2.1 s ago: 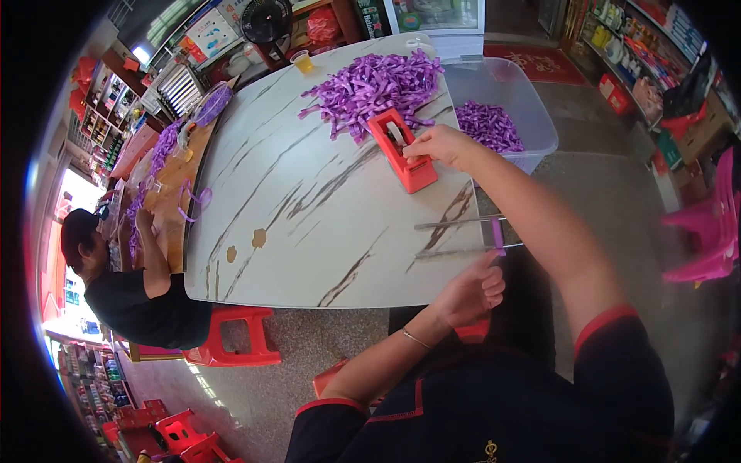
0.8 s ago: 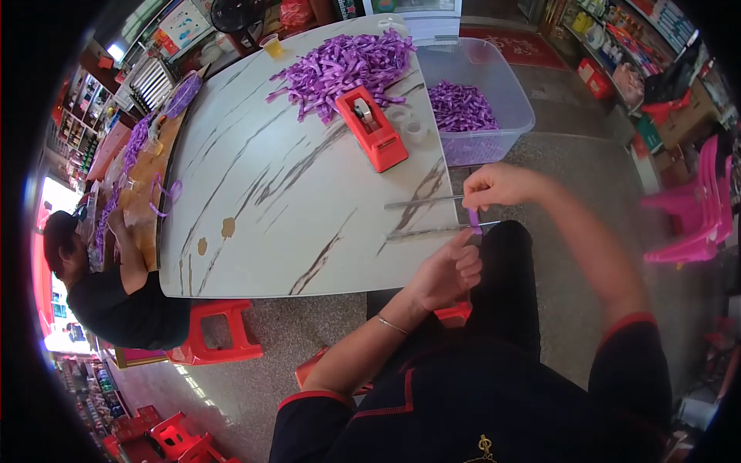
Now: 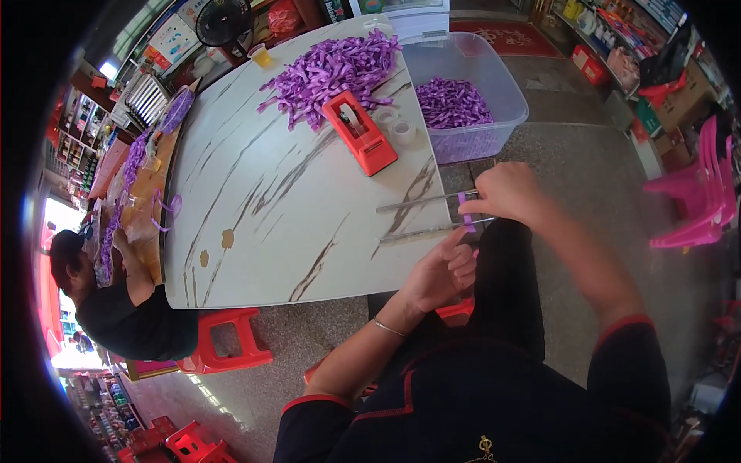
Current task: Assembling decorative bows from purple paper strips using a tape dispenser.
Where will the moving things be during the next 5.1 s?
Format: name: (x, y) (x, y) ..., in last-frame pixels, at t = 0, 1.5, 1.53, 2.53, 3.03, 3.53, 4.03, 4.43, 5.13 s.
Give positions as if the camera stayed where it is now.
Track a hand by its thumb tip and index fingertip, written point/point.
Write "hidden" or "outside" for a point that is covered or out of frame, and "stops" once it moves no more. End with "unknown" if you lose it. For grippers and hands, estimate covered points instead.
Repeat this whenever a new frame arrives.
right hand: (473, 208)/(493, 198) (472, 203)/(465, 211) (474, 202)/(467, 211) (467, 208)/(459, 212) (453, 211)/(442, 219) (463, 208)/(481, 208) (480, 205)/(485, 204) (467, 205)/(451, 207) (476, 207)/(476, 204)

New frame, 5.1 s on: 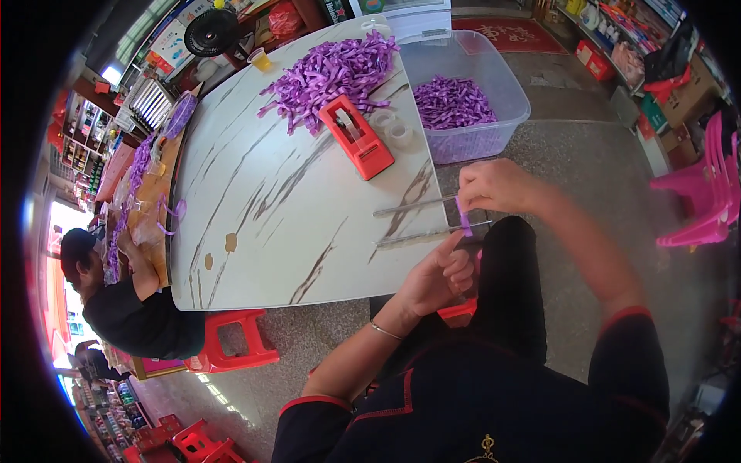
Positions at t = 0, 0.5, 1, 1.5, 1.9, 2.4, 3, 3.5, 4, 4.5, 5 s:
folded purple ribbon bow: (464, 216) (463, 214) (466, 215) (472, 208) (519, 210) (648, 240) (442, 17) hidden hidden hidden hidden
left hand: (454, 257)/(471, 229) (453, 256)/(470, 230) (459, 254)/(471, 233) (375, 437)/(409, 427) outside unknown
right hand: (472, 210)/(473, 206) (476, 207)/(472, 208) (464, 215)/(457, 227) (469, 190)/(452, 197) (518, 181)/(514, 188) (656, 223)/(654, 225) (438, 21)/(434, 21) (335, 103)/(319, 83) (349, 61)/(344, 48) (378, 18)/(388, 28) (372, 24)/(380, 24)

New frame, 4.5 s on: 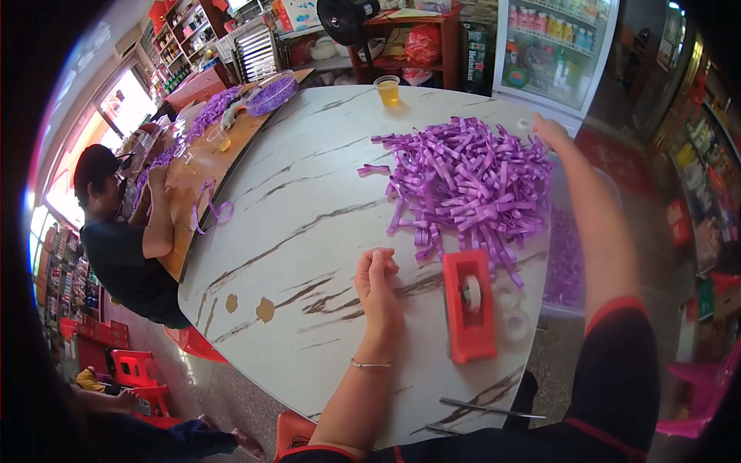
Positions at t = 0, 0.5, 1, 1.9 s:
right hand: (534, 116)/(535, 130) (527, 121)/(533, 125) (505, 192)/(499, 161) (545, 141)/(546, 129)

